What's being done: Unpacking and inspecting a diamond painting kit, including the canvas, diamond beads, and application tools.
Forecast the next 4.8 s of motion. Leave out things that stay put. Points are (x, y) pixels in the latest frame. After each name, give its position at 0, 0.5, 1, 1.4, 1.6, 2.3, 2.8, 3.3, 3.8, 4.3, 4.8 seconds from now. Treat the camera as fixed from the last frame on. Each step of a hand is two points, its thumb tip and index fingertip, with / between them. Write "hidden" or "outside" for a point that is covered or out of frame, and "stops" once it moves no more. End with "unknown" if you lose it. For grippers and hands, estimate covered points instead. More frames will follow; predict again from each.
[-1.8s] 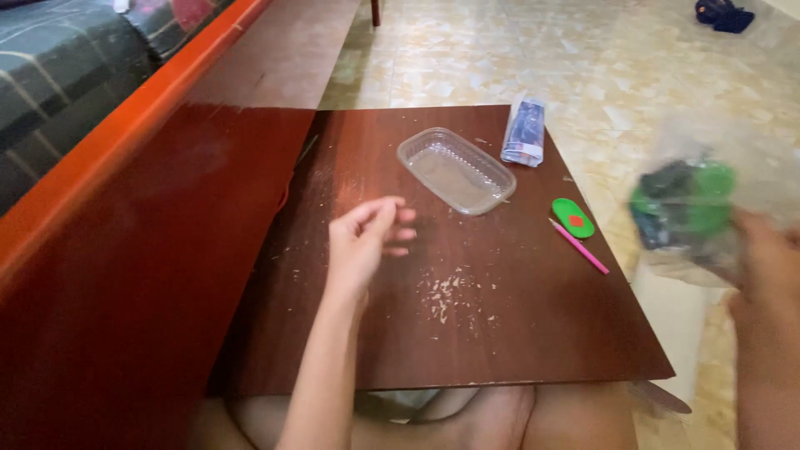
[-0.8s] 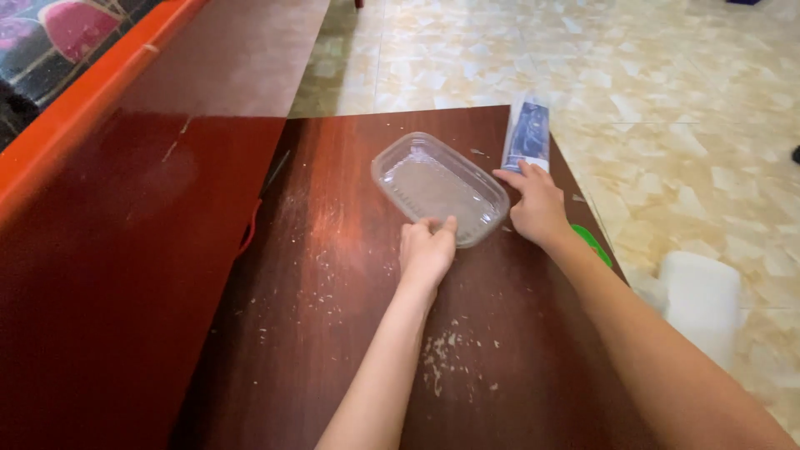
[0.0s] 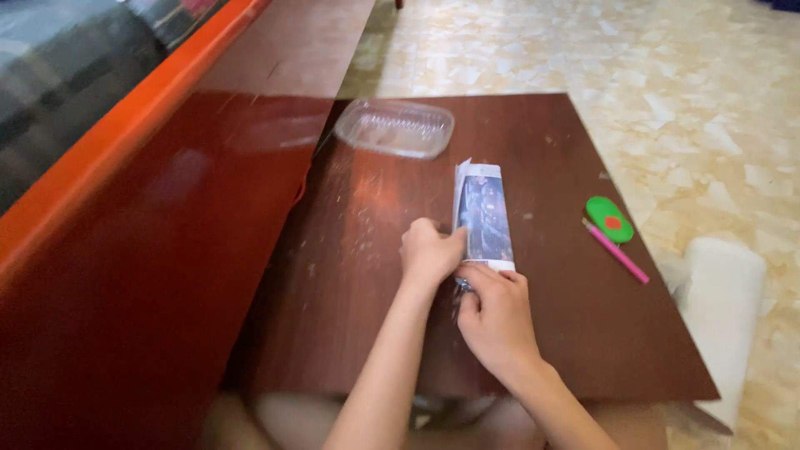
diamond painting canvas: (482, 222) (426, 322) (420, 338) (416, 330) (397, 326) (400, 290) (392, 313) (408, 307) (427, 329) (397, 383) (430, 362)
packet of diamond beads: hidden hidden hidden hidden hidden (454, 297) (454, 297) (463, 276) (546, 226) (576, 264) (579, 284)
left hand: (460, 234)/(442, 233) (397, 322)/(409, 315) (353, 326)/(365, 319) (356, 329)/(363, 322) (335, 332)/(342, 321) (298, 331)/(307, 320) (301, 328)/(312, 318) (303, 329)/(304, 317) (485, 409)/(441, 300) (434, 326)/(444, 317) (288, 240)/(392, 241)
right hand: (474, 300)/(449, 272) (451, 319)/(479, 281) (508, 298)/(519, 269) (458, 320)/(487, 267) (474, 302)/(501, 261) (548, 287)/(545, 270) (470, 308)/(456, 285) (445, 315)/(494, 254) (560, 254)/(594, 237) (578, 262)/(592, 250) (532, 255)/(516, 232)

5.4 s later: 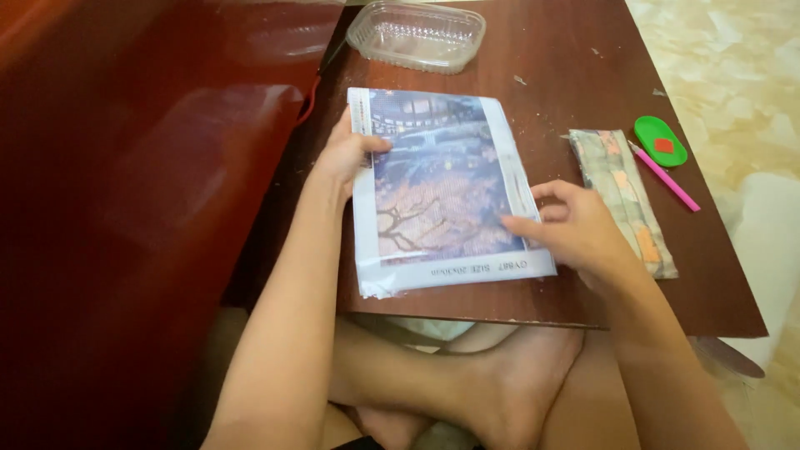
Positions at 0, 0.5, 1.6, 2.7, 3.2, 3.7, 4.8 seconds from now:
diamond painting canvas: (444, 190) (445, 172) (494, 196) (449, 205) (456, 215) (459, 214) (470, 220)
left hand: (387, 150)/(368, 103) (385, 159)/(363, 88) (371, 181)/(348, 198) (462, 180)/(444, 147) (440, 166)/(443, 142) (447, 163)/(419, 131) (425, 167)/(429, 144)
right hand: (506, 224)/(526, 200) (524, 213)/(537, 208) (585, 199)/(600, 189) (517, 189)/(526, 189) (449, 168)/(462, 139) (457, 166)/(465, 137) (510, 172)/(493, 151)

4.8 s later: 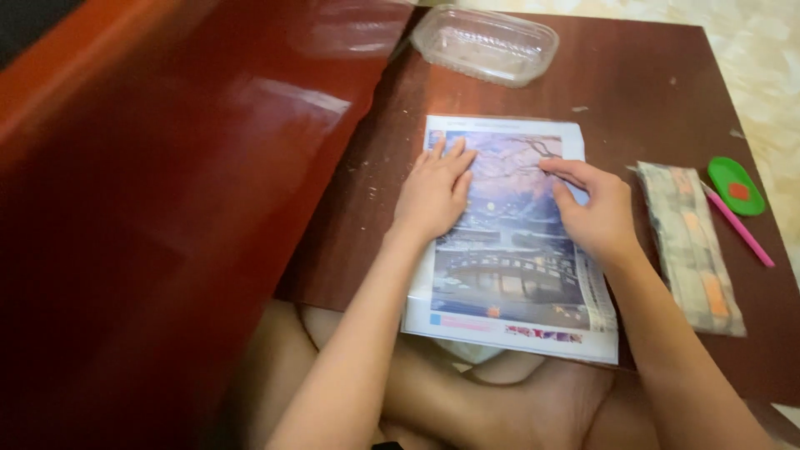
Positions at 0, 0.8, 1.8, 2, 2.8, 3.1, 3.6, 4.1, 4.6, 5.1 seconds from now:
diamond painting canvas: (508, 235) (508, 223) (497, 223) (492, 208) (508, 228) (511, 230) (510, 229) (510, 230) (504, 231) (504, 232)
left hand: (467, 176)/(473, 152) (403, 160)/(410, 131) (431, 151)/(425, 129) (410, 146)/(389, 107) (428, 173)/(434, 115) (430, 176)/(439, 115) (430, 180)/(439, 114) (430, 179)/(442, 113) (438, 169)/(441, 118) (438, 166)/(436, 120)
right hand: (556, 190)/(541, 167) (609, 155)/(590, 153) (589, 150)/(605, 142) (572, 156)/(580, 145) (588, 157)/(609, 128) (590, 160)/(610, 131) (591, 164)/(611, 135) (593, 164)/(614, 135) (603, 158)/(605, 149) (604, 153)/(599, 149)

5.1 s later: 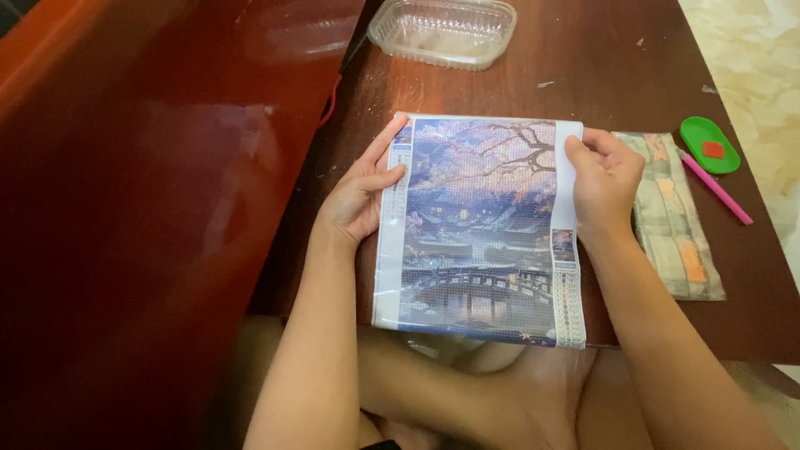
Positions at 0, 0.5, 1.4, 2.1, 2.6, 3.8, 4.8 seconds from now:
diamond painting canvas: (480, 228) (479, 226) (467, 181) (462, 175) (472, 192) (474, 189) (492, 252)
left hand: (403, 167)/(399, 117) (400, 169)/(398, 115) (373, 164)/(359, 121) (372, 157)/(355, 114) (368, 164)/(368, 128) (372, 164)/(371, 125) (438, 212)/(430, 143)
right hand: (574, 136)/(570, 133) (573, 138)/(568, 134) (569, 138)/(561, 153) (551, 154)/(540, 166) (568, 184)/(536, 186) (566, 187)/(534, 178) (542, 171)/(548, 150)

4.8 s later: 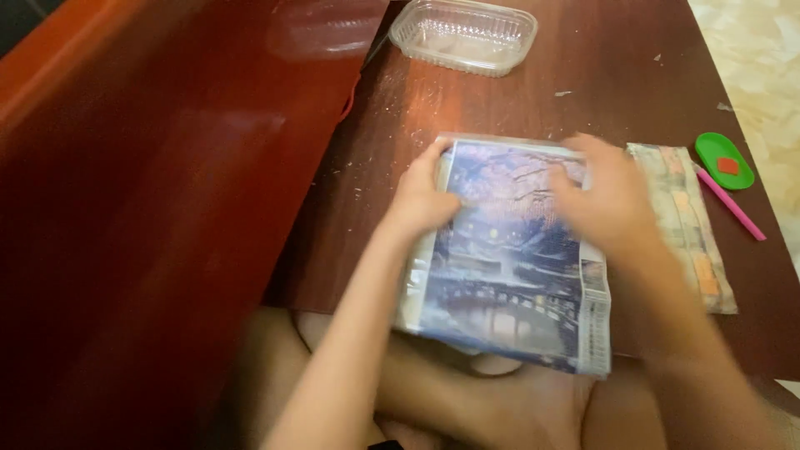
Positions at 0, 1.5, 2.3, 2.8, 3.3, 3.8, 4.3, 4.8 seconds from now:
left hand: (454, 210)/(448, 142) (436, 168)/(432, 153) (412, 158)/(415, 144) (405, 156)/(415, 145) stops
right hand: (560, 173)/(567, 152) (564, 169)/(587, 164) (575, 167)/(586, 161) stops

